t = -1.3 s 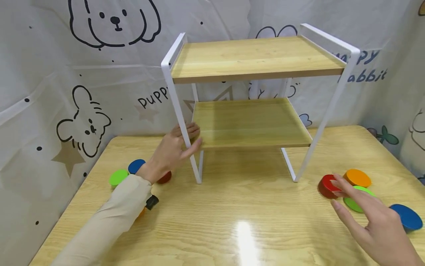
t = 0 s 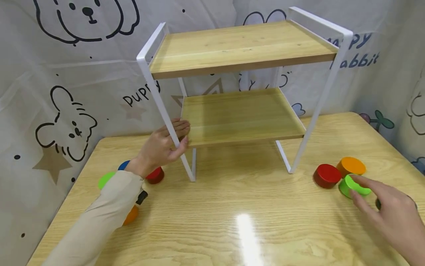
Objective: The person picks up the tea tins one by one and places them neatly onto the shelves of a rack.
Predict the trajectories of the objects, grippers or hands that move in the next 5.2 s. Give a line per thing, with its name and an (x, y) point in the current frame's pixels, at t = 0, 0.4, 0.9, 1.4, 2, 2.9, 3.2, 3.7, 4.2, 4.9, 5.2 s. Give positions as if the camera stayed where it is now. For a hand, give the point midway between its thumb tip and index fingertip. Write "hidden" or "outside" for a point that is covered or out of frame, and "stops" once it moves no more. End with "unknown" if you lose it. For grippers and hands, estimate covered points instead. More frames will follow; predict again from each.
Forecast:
large blue round tea tin: (393, 206) (393, 206) (393, 206) (393, 206) (391, 205) (384, 190) (383, 183) (357, 170) (310, 157) (278, 155) (258, 146)
right hand: (347, 182) (358, 186) (356, 186) (382, 195) (387, 194) (383, 178) (382, 172) (351, 160) (305, 151) (274, 149) (253, 140)

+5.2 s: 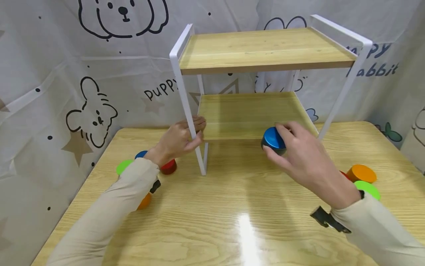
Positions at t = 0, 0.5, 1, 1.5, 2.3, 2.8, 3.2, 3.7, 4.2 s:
large blue round tea tin: (274, 140) (238, 126) (223, 124) (218, 126) stops
right hand: (268, 137) (232, 123) (218, 121) (213, 121) (214, 124) (236, 129) (277, 149) (318, 167) (330, 174)

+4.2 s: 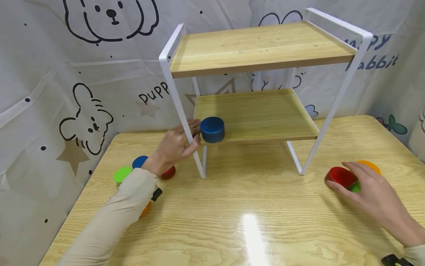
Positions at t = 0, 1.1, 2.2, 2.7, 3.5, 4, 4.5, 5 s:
large red round tea tin: (341, 179) (339, 179) (335, 179) (325, 178) (315, 173) (305, 169) (291, 164) (276, 158)
right hand: (332, 172) (333, 176) (329, 176) (320, 177) (309, 173) (299, 169) (285, 164) (269, 157)

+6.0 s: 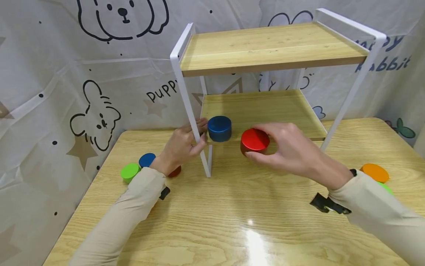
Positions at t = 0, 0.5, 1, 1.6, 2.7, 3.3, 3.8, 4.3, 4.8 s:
large red round tea tin: (255, 143) (249, 129) (246, 126) stops
right hand: (247, 144) (242, 131) (240, 127) (239, 126) (244, 126) (282, 135) (328, 150) (354, 163) (372, 177)

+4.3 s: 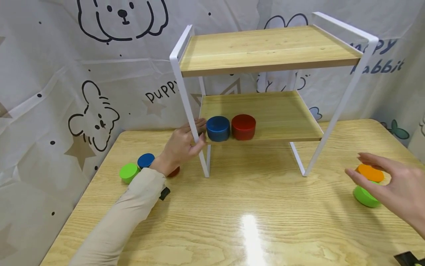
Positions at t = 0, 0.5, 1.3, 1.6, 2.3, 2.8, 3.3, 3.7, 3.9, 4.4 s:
large green round tea tin: (369, 195) (369, 195) (369, 195) (369, 195) (369, 193) (370, 193) (366, 189) (357, 182) (351, 178) (333, 164)
right hand: (350, 162) (368, 177) (371, 188) (367, 188) (366, 187) (367, 186) (361, 185) (350, 180) (346, 177) (329, 165)

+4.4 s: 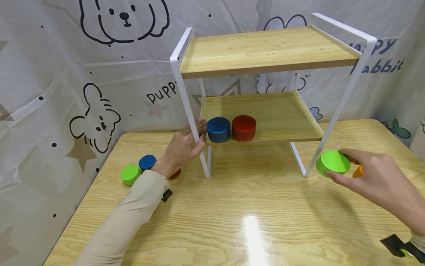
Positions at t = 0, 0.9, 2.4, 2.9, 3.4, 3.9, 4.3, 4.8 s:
large green round tea tin: (333, 164) (298, 144) (270, 128) (272, 131) stops
right hand: (329, 165) (293, 146) (265, 127) (273, 125) (297, 136) (339, 162) (360, 169) (366, 175)

